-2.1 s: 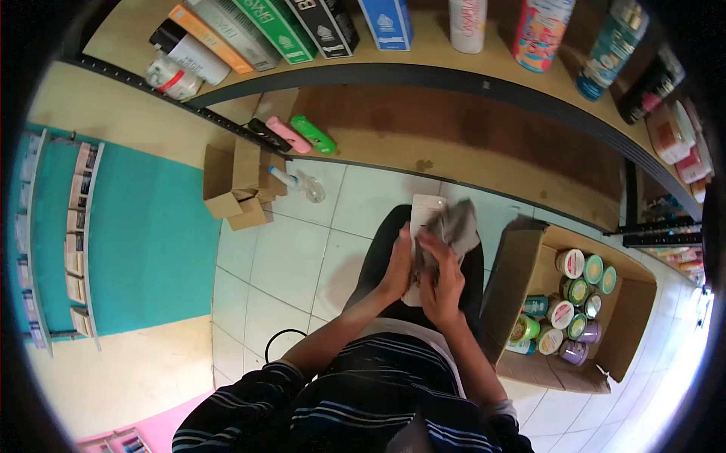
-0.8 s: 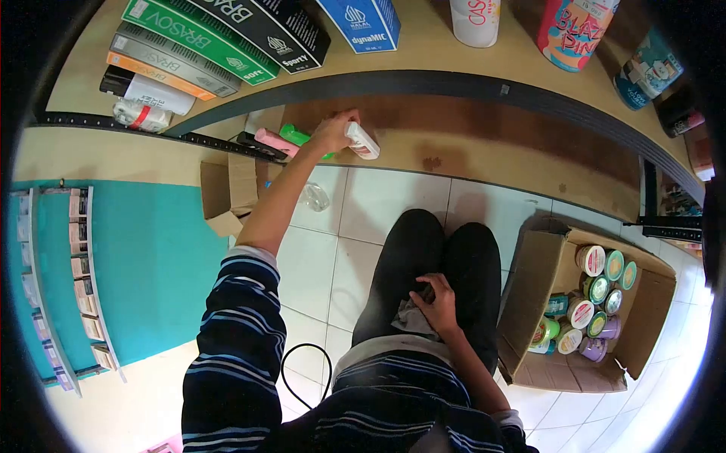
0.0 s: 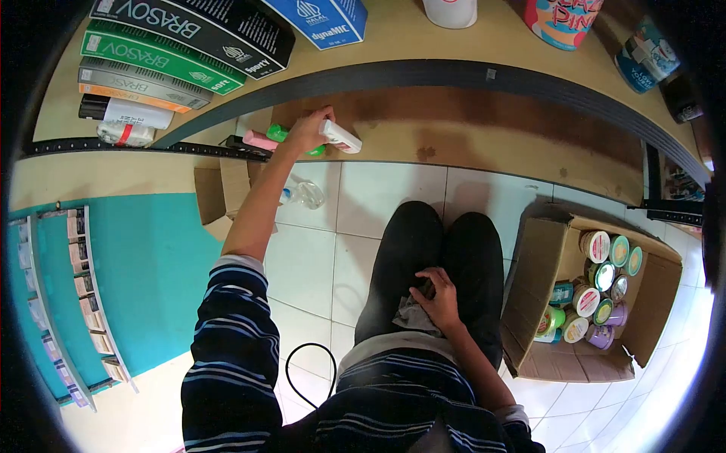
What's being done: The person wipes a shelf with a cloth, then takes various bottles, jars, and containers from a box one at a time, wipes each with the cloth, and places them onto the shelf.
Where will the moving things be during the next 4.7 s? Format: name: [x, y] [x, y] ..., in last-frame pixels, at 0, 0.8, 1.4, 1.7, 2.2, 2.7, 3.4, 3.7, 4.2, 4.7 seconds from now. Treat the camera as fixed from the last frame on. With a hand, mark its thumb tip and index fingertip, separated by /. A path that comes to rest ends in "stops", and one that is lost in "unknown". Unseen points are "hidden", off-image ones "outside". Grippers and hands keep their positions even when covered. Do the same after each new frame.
gray cloth: [415, 313] [416, 311] [415, 311] [414, 312] [413, 311] [439, 307] [450, 317] [450, 317] [439, 312] [450, 286]
green bottle: [289, 138] [300, 140] stops
white and yellow Zinc bottle: hidden hidden hidden hidden hidden hidden [542, 245] [563, 273] [393, 259] [423, 245]
left hand: [326, 139]/[330, 122] [283, 148]/[288, 110] [281, 143]/[291, 128] [287, 144]/[296, 117] [318, 140]/[324, 122] [329, 142]/[332, 103] [439, 283]/[445, 244] [474, 293]/[472, 249] [394, 249]/[409, 239] [400, 254]/[425, 242]
right hand: [414, 290]/[420, 274] [414, 289]/[421, 274] [414, 290]/[420, 274] [414, 289]/[420, 274] [413, 290]/[419, 275] [461, 290]/[470, 279] [531, 268]/[541, 261] [559, 296]/[559, 282] [424, 337]/[441, 297] [441, 323]/[450, 291]

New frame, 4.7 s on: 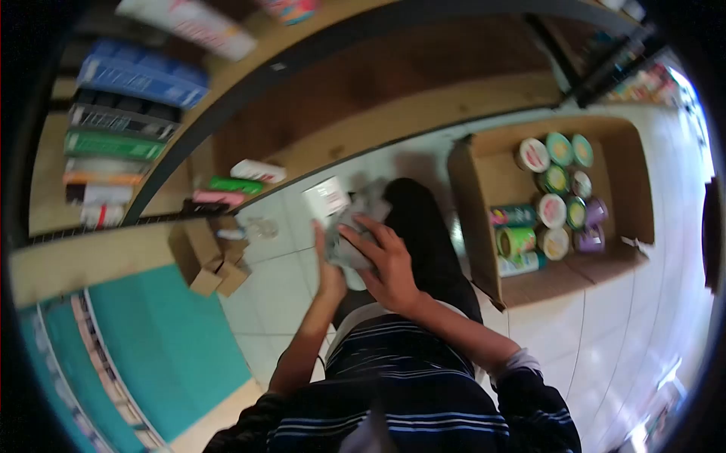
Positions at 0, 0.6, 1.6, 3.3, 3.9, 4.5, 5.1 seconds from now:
gray cloth: [355, 232] [372, 250] [371, 255] [505, 232] [502, 231] [428, 259] [354, 257]
white and yellow Zinc bottle: [335, 215] [317, 202] [289, 155] [278, 159] stops
teal Zinc bottle: [513, 215] [513, 215] [513, 215] hidden [500, 198] [397, 219] [348, 211]
left hand: [308, 225]/[335, 212] [315, 187]/[315, 186] [280, 159]/[276, 144] [293, 185]/[277, 156] [354, 226]/[332, 195] [383, 202]/[412, 202] [305, 217]/[366, 197]
right hand: [358, 265]/[349, 233] [376, 253]/[375, 241] [375, 253]/[379, 244] [510, 205]/[508, 207] [498, 211]/[501, 187] [415, 264]/[385, 253] [365, 262]/[352, 238]

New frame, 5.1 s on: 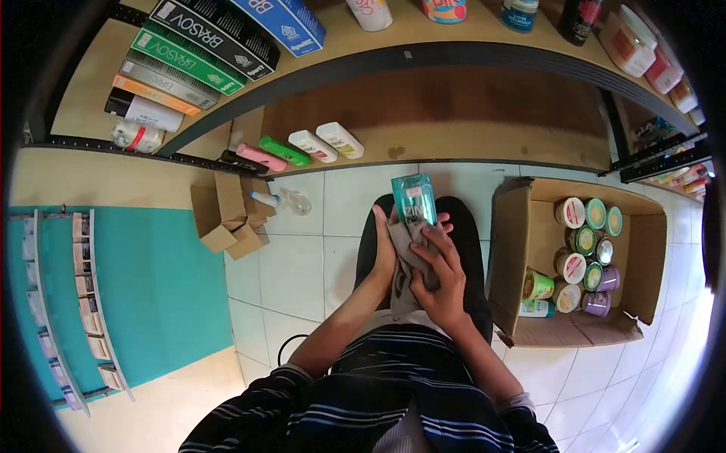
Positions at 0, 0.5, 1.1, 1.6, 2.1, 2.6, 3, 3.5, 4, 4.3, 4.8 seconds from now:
gray cloth: [410, 260] [429, 265] [430, 263] [430, 262] [429, 262] [429, 262] [429, 262] [428, 262] [428, 262] [429, 262] [539, 314]
teal Zinc bottle: [416, 215] [413, 220] [392, 132] [389, 134] [388, 134] [384, 134] [384, 134] [384, 134] [386, 137] [384, 136] [377, 135]
left hand: [374, 207]/[437, 207] [411, 198]/[421, 198] [392, 136]/[390, 121] [383, 138]/[382, 118] [377, 138]/[383, 123] [351, 142]/[361, 114] [336, 140]/[345, 127] [344, 141]/[352, 121] [381, 135]/[388, 123] [379, 133]/[387, 120] [396, 155]/[398, 126]
right hand: [421, 268]/[420, 242] [443, 267]/[441, 249] [442, 268]/[442, 255] [441, 268]/[442, 255] unknown

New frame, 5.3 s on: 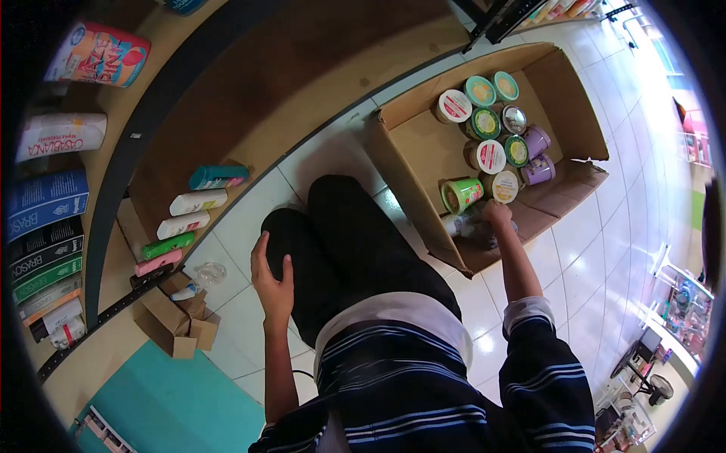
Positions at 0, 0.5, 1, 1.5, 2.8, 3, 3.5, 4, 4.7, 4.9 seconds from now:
gray cloth: [479, 232] [501, 226] [524, 276] [271, 302] [351, 285] [352, 285] [354, 282] [353, 285] [344, 294] [344, 294]
white bottle with teal cap: [465, 224] [473, 221] [480, 251] [286, 233] [240, 143] [238, 146] [242, 150] stops
white jar with red label: [454, 106] [454, 106] [454, 106] [454, 106] [454, 106] [454, 106] [454, 106] [454, 106] [447, 107] [447, 125]
left hand: [285, 256]/[266, 234] [288, 263]/[269, 242] [370, 252]/[351, 210] [282, 234]/[302, 215] [354, 275]/[328, 251] [353, 274]/[330, 250] [354, 274]/[330, 249] [346, 268]/[331, 247] [318, 250]/[302, 229] [320, 242]/[301, 218]
right hand: [482, 211]/[486, 202] [495, 220]/[493, 204] [511, 236]/[495, 218] [299, 273]/[297, 229] [244, 145]/[234, 124] [248, 154]/[235, 133] [264, 161]/[252, 141] [445, 117]/[456, 105] [443, 113]/[450, 92] [441, 139]/[452, 108]

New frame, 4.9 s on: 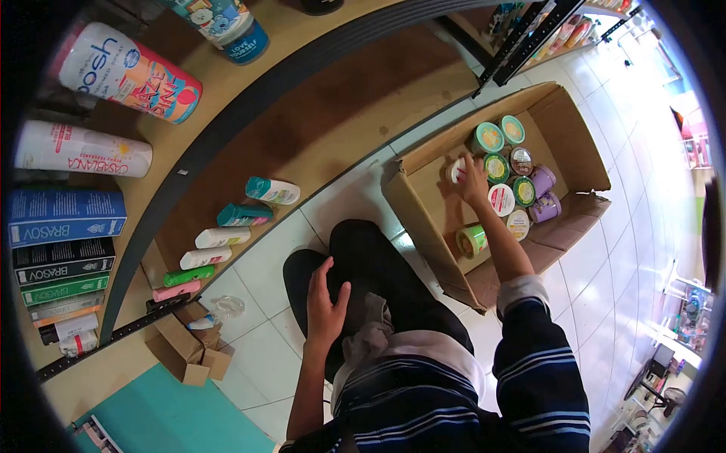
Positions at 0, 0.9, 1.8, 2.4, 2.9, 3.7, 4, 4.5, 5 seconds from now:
gray cloth: [369, 330] [362, 338] [330, 276] [398, 290] [364, 338] [373, 306] [372, 308] [384, 307] [386, 308]
white jar with red label: [459, 171] [292, 292] [341, 311] [349, 295] [358, 283] [306, 162] stops
left hand: [348, 283]/[330, 260] [261, 293]/[285, 277] [324, 309]/[316, 283] [318, 288]/[326, 267] [331, 277]/[355, 265] [377, 293]/[358, 268] [376, 293]/[357, 269] [379, 292]/[359, 269] [390, 289]/[364, 266]
right hand: [454, 184]/[465, 155] [371, 357]/[342, 333] [341, 281]/[331, 271] [392, 266]/[385, 260] [368, 311]/[367, 274] [310, 180]/[304, 145] [310, 178]/[302, 144] [336, 181]/[338, 129] [481, 201]/[507, 187]

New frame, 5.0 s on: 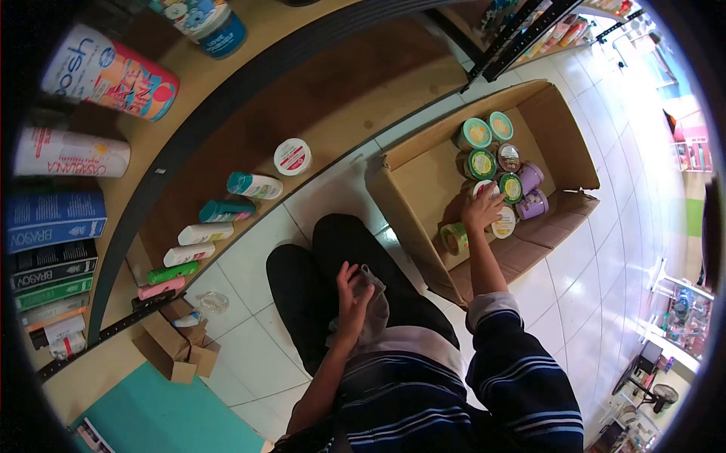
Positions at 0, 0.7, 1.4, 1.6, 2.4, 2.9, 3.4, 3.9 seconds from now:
gray cloth: [369, 306] [331, 347] [296, 283] [286, 303] [330, 350] [354, 328] [355, 324] [357, 322]
white jar with red label: [484, 194] [317, 282] [289, 300] [289, 305] [285, 303] [317, 218] [275, 150] [279, 151]
left hand: [373, 287]/[347, 262] [289, 283]/[322, 258] [276, 304]/[277, 283] [279, 306]/[278, 287] [267, 318]/[262, 286] [336, 295]/[335, 282] stops
right hand: [467, 197]/[494, 183] [336, 311]/[311, 295] [308, 310]/[302, 286] [307, 329]/[292, 308] [345, 350]/[334, 331] [323, 239]/[308, 186] [287, 167]/[268, 133] [352, 168]/[371, 121]

